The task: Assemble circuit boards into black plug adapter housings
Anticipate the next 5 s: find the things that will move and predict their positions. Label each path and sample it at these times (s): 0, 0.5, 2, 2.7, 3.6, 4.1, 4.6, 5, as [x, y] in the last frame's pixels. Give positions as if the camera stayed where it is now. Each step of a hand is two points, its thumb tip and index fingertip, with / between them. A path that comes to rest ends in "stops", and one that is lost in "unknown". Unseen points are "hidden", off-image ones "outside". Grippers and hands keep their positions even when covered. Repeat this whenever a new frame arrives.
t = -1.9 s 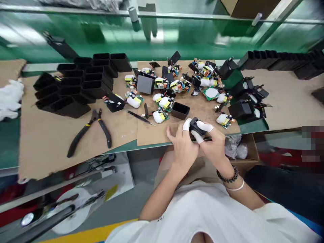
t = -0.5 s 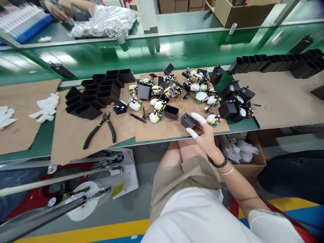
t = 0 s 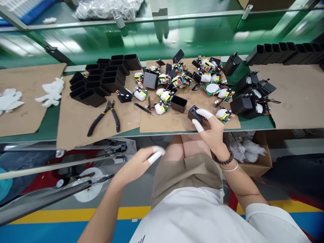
black plug adapter with circuit board: [196, 115] [202, 115] [204, 116] [200, 118] [202, 126] [202, 132] [193, 146] [188, 142]
left hand: [163, 152]/[165, 150] [192, 111]/[200, 103] [196, 112]/[201, 103] [195, 116]/[201, 109] [203, 142]/[196, 117] [204, 145]/[199, 121] [204, 160]/[200, 134] [199, 155]/[198, 135]
right hand: [195, 120]/[195, 111] [194, 123]/[205, 108] [200, 122]/[197, 114] [198, 124]/[194, 114] [202, 138]/[227, 112] [220, 131]/[211, 114] [201, 125]/[200, 137] [204, 145]/[200, 140]

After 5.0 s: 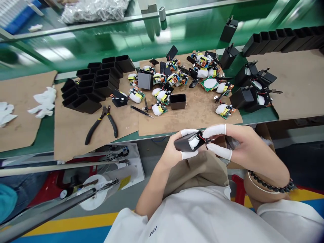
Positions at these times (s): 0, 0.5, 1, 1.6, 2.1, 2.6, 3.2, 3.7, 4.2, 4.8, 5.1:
black plug adapter with circuit board: [189, 142] [191, 127] [188, 82] [160, 27] [54, 50] stops
black adapter housing: [178, 101] [178, 101] [178, 101] [178, 101] [178, 101] [185, 107] [193, 114] [202, 125] [207, 134] [207, 137] [206, 137]
circuit board with wired plug cap: [224, 110] [224, 110] [224, 110] [224, 110] [224, 110] [219, 114] [232, 115] [223, 128] [233, 140] [233, 144] [231, 144]
left hand: [201, 155]/[198, 134] [201, 133]/[190, 116] [187, 132]/[169, 110] [177, 130]/[180, 118] [181, 119]/[176, 106] [187, 109]/[189, 97] [196, 125]/[194, 105] [202, 137]/[211, 106] [204, 146]/[221, 110] [203, 147]/[222, 113] [205, 148]/[226, 114]
right hand: [206, 144]/[202, 139] [202, 130]/[210, 105] [197, 84]/[210, 39] [157, 35]/[159, 23] [223, 107]/[226, 91] [225, 118]/[222, 112] [231, 118]/[224, 112] [212, 138]/[216, 116] [220, 157]/[226, 120] [219, 159]/[227, 122] [215, 159]/[227, 126]

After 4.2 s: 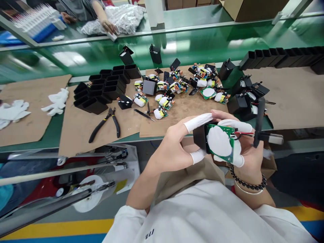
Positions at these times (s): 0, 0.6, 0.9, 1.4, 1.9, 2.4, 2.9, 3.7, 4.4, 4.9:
black adapter housing: [201, 137] [201, 139] [200, 139] [199, 140] [194, 131] [198, 154] [195, 125] [204, 115] [193, 121] [196, 121]
circuit board with wired plug cap: [221, 142] [221, 145] [219, 144] [214, 146] [199, 132] [198, 154] [198, 124] [213, 115] [205, 121] [200, 124]
left hand: [199, 148]/[213, 116] [198, 149]/[214, 119] [199, 150]/[217, 120] [199, 151]/[217, 120] [200, 149]/[198, 119] [192, 181]/[209, 146] [199, 132]/[193, 113] [174, 133]/[162, 116] [194, 123]/[198, 112] [191, 112]/[193, 110]
right hand: [210, 156]/[216, 124] [209, 158]/[217, 126] [206, 159]/[216, 129] [206, 158]/[213, 132] [200, 153]/[202, 116] [209, 138]/[202, 129] [204, 120]/[202, 118] [194, 126]/[196, 119] [191, 131]/[196, 115] [192, 130]/[202, 116]

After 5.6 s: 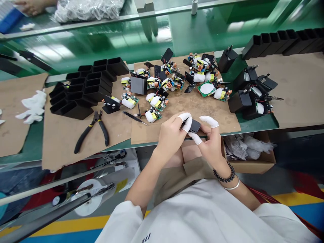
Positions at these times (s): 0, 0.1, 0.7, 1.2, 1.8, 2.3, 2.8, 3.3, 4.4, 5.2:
black adapter housing: [193, 126] [194, 126] [185, 122] [183, 142] [178, 194] [176, 153] [175, 152] [180, 142] hidden [96, 35]
black adapter housing: hidden hidden hidden hidden hidden hidden hidden hidden [81, 92] [190, 120]
left hand: [188, 119]/[192, 116] [188, 119]/[192, 117] [167, 132]/[162, 115] [193, 144]/[189, 122] [182, 198]/[196, 156] [192, 144]/[177, 126] [192, 140]/[179, 120] [204, 145]/[184, 118] [87, 99]/[93, 95] [195, 130]/[180, 109]
right hand: [189, 134]/[199, 117] [189, 133]/[197, 118] [191, 127]/[191, 122] [189, 139]/[196, 128] [202, 154]/[199, 148] [187, 148]/[193, 127] [195, 135]/[181, 132] [196, 141]/[205, 114] [166, 49]/[156, 23] [154, 62]/[158, 55]

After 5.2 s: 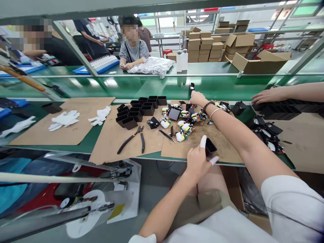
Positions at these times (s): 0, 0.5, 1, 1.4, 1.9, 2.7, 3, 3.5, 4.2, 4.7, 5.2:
black adapter housing: [210, 146] [211, 147] [210, 148] [202, 149] [203, 148] [220, 160] [227, 168] [229, 174] [222, 175] [208, 177] [208, 177]
circuit board with wired plug cap: [191, 108] [189, 105] [189, 108] [214, 118] [222, 147] [253, 167] [257, 176] [250, 180] [242, 180] [221, 181] [220, 179]
left hand: [213, 156]/[203, 136] [212, 156]/[203, 136] [211, 156]/[203, 136] [205, 156]/[197, 138] [203, 155]/[198, 138] [231, 181]/[214, 152] [236, 191]/[222, 156] [242, 206]/[228, 160] [235, 200]/[224, 163] [217, 202]/[208, 165] [217, 201]/[207, 165]
right hand: [186, 102]/[189, 99] [193, 106]/[189, 101] [193, 108]/[189, 104] [215, 121]/[212, 114] [227, 150]/[218, 145] [253, 177]/[249, 158] [247, 194]/[261, 162] [247, 196]/[251, 165] [237, 198]/[241, 165] [218, 197]/[222, 167] [217, 194]/[222, 166]

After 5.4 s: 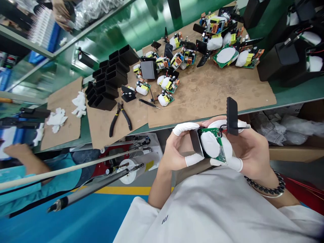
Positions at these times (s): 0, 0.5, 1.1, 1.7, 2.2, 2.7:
black adapter housing: [197, 142] [198, 143] [198, 144] [199, 145] [203, 145] [207, 150]
circuit board with wired plug cap: [212, 144] [212, 146] [212, 148] [209, 150] [208, 147] [207, 151]
left hand: [208, 166]/[195, 128] [209, 168]/[197, 129] [210, 165]/[202, 131] [209, 165]/[199, 132] [203, 166]/[202, 131] [203, 172]/[203, 136]
right hand: [207, 162]/[211, 129] [208, 160]/[212, 130] [209, 159]/[212, 134] [205, 157]/[207, 140] [221, 148]/[227, 103] [223, 141]/[215, 140]

